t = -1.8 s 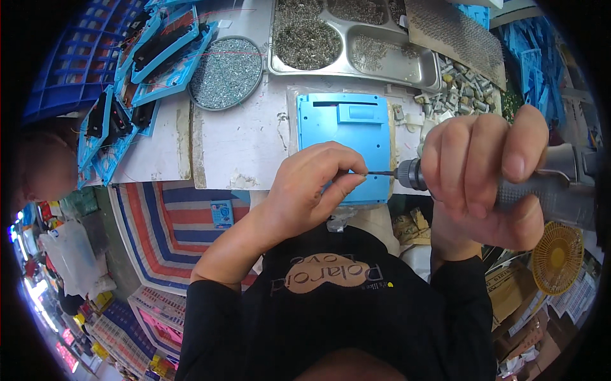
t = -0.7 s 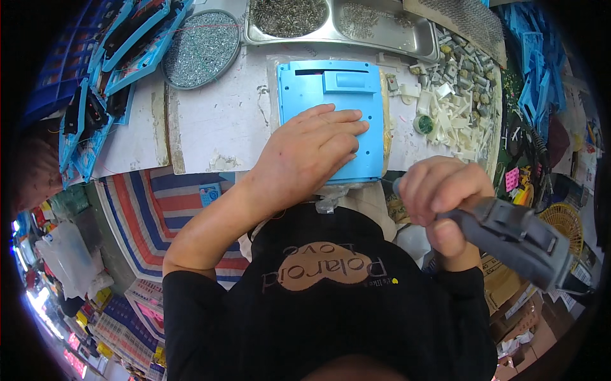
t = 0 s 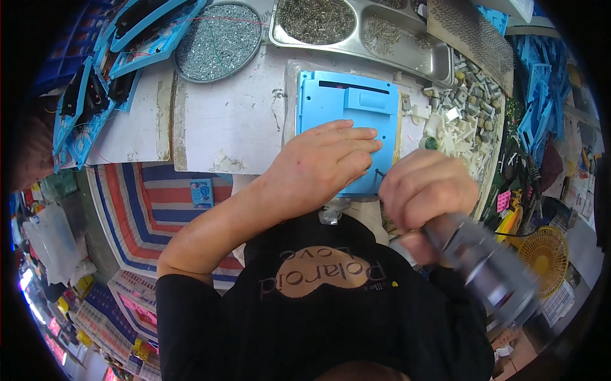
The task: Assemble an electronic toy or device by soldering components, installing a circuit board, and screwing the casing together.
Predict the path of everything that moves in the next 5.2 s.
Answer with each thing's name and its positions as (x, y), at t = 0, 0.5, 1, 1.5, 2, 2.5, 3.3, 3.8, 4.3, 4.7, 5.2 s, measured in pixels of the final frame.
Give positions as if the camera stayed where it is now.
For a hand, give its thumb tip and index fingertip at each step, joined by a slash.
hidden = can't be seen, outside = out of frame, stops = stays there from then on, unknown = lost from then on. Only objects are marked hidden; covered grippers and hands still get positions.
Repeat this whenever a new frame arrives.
grey electric screwdriver: (473, 257) (515, 134) (510, 62) (521, 99) outside outside (295, 14) (229, 185) (171, 259) (181, 280) (217, 275)
left hand: (363, 171)/(365, 163) (360, 175)/(365, 163) (360, 178)/(365, 165) (355, 165)/(358, 156) (315, 138)/(313, 123) (241, 49)/(238, 50) (293, 119)/(290, 106) (303, 139)/(306, 124) (252, 43)/(246, 44) (257, 66)/(246, 64) (285, 154)/(278, 147)
right hand: (407, 253)/(420, 222) (440, 178)/(450, 160) (456, 74)/(457, 75) (560, 224)/(559, 150) (511, 196)/(467, 99) (321, 22)/(330, 18) (330, 79)/(327, 54) (415, 192)/(360, 111) (298, 225)/(314, 164) (278, 215)/(293, 186) (272, 216)/(289, 196)

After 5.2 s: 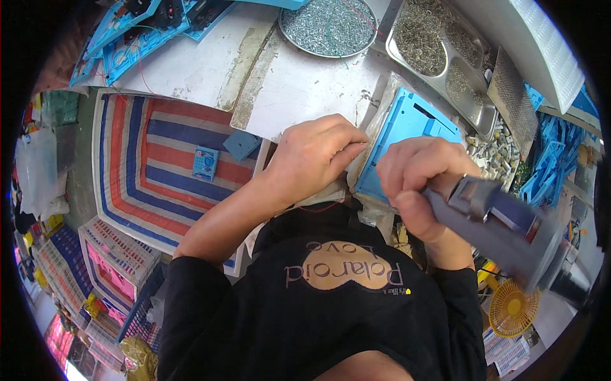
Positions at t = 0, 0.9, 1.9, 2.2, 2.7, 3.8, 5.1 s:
grey electric screwdriver: (487, 224) (485, 278) (533, 213) (529, 249) (566, 254) (557, 86) (557, 86)
closed blue toy casing: (406, 138) (415, 142) (402, 150) (402, 150) (267, 157) (243, 187) (243, 187)
open blue casing with circuit board: hidden hidden hidden hidden hidden outside (403, 152)
left hand: (361, 151)/(359, 142) (354, 194)/(389, 175) (399, 181)/(425, 169) (402, 180)/(427, 168) (234, 142)/(223, 116) (280, 5)/outside (353, 199)/(364, 194)
right hand: (383, 202)/(406, 188) (415, 271)/(421, 232) (505, 188)/(507, 174) (503, 232)/(496, 214) (556, 245)/(557, 215) (511, 203)/(488, 149) (422, 153)/(429, 151)

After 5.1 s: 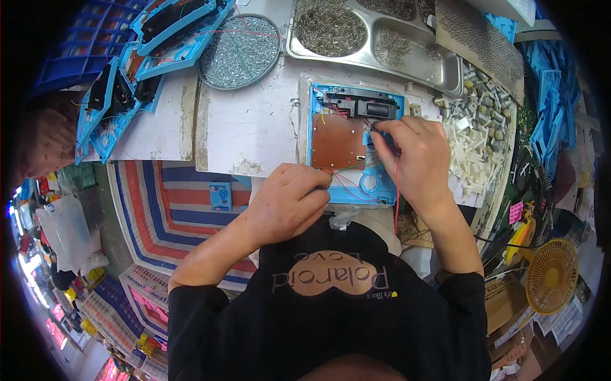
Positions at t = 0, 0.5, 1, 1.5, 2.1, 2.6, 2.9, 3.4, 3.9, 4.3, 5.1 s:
right hand: (378, 137)/(384, 133) (382, 135)/(387, 134) (381, 132)/(385, 128) (384, 139)/(387, 133) (382, 138)/(385, 131) (382, 137)/(384, 129) (381, 136)/(382, 130) (380, 135)/(381, 132) (382, 135)/(382, 131) (391, 153)/(379, 139) (389, 155)/(377, 140)

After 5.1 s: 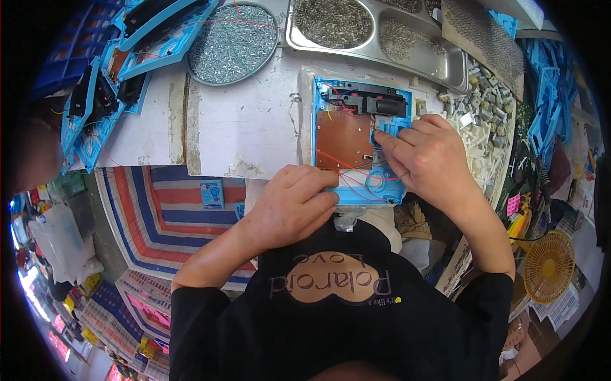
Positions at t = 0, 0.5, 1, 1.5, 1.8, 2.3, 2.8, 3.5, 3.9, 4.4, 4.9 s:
open blue casing with circuit board: (361, 142) (358, 142) (358, 142) (360, 142) (360, 142) (361, 143) (356, 135) (355, 141) (349, 146) (347, 151) (348, 142)
left hand: (327, 209)/(334, 201) (325, 207)/(332, 199) (325, 209)/(332, 199) (326, 208)/(334, 200) (326, 208)/(333, 199) (328, 212)/(333, 199) (350, 230)/(368, 219) (311, 225)/(313, 209) (313, 213)/(324, 208) (311, 214)/(318, 205) (307, 209)/(315, 200)
right hand: (393, 152)/(381, 138) (387, 148)/(379, 136) (384, 143)/(378, 126) (386, 143)/(382, 128) (387, 143)/(382, 128) (392, 146)/(392, 128) (376, 251)/(373, 198) (324, 211)/(328, 202) (499, 99)/(499, 90) unknown

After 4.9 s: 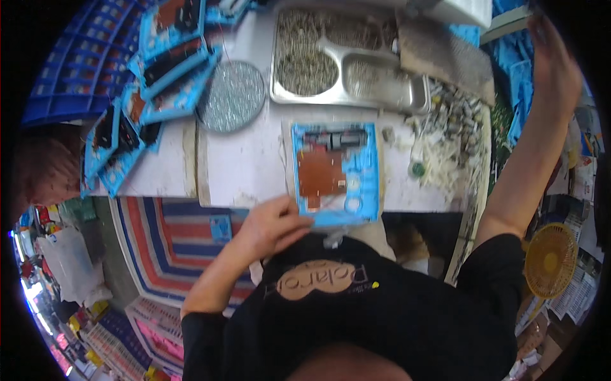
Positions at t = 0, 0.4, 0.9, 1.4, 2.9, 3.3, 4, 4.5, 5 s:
small round black speaker: (425, 47) (356, 206) stops
white plastic button piece: hidden hidden hidden (434, 135) (374, 213) (424, 202) (374, 187) (371, 184) (370, 184)
small metal spring: hidden hidden hidden hidden (357, 209) (399, 191) (355, 185) (353, 184) (351, 184)
left hand: (302, 232)/(308, 223) (305, 231)/(312, 221) (301, 233)/(310, 222) (366, 94)/(362, 88) (347, 202)/(346, 200) (366, 174)/(360, 169) (341, 179)/(344, 173) (341, 182)/(345, 176) unknown
right hand: (518, 40)/(511, 30) (364, 203)/(361, 195) (387, 190)/(384, 171) (431, 144)/(437, 132) (378, 227)/(381, 218) (414, 217)/(423, 196) (385, 199)/(381, 183) (378, 195)/(377, 180) (378, 194)/(376, 180)

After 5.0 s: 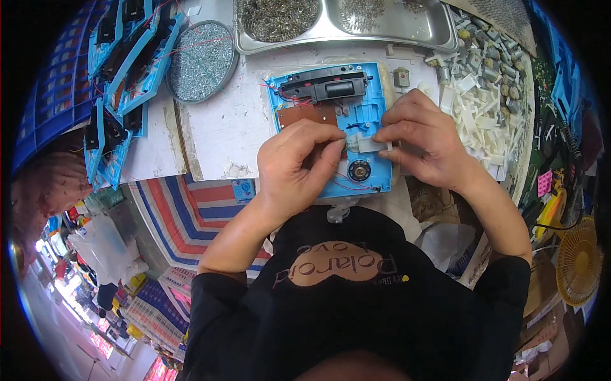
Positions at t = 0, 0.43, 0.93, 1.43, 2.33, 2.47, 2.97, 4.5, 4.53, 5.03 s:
small silver motor: hidden hidden (523, 106) (449, 166) (485, 163) (496, 151) (451, 123) (376, 174) stops
right hand: (389, 154)/(383, 137) (380, 163)/(375, 143) (520, 104)/(524, 93) (423, 163)/(436, 139) (488, 185)/(492, 175) (490, 169)/(497, 160) (458, 132)/(452, 107) (386, 188)/(382, 171) (385, 189)/(381, 173) (383, 191)/(381, 180)

